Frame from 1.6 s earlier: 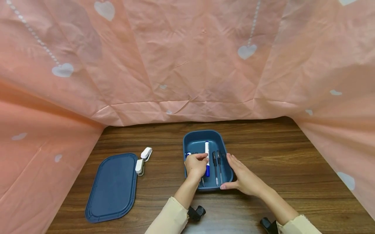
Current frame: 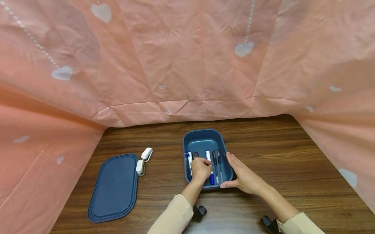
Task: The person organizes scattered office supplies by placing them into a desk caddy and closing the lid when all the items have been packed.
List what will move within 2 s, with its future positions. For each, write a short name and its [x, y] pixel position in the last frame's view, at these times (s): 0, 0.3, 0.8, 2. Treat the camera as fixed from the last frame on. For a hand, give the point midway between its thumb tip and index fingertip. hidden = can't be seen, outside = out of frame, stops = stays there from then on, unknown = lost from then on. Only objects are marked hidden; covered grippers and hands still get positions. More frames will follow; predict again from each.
left hand: [215, 166] [214, 166] [207, 152] [158, 127]

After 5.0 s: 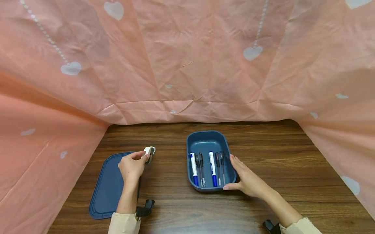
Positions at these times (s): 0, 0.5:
small white stapler with greenish base: [148, 155] [159, 145]
left hand: [150, 153] [161, 143]

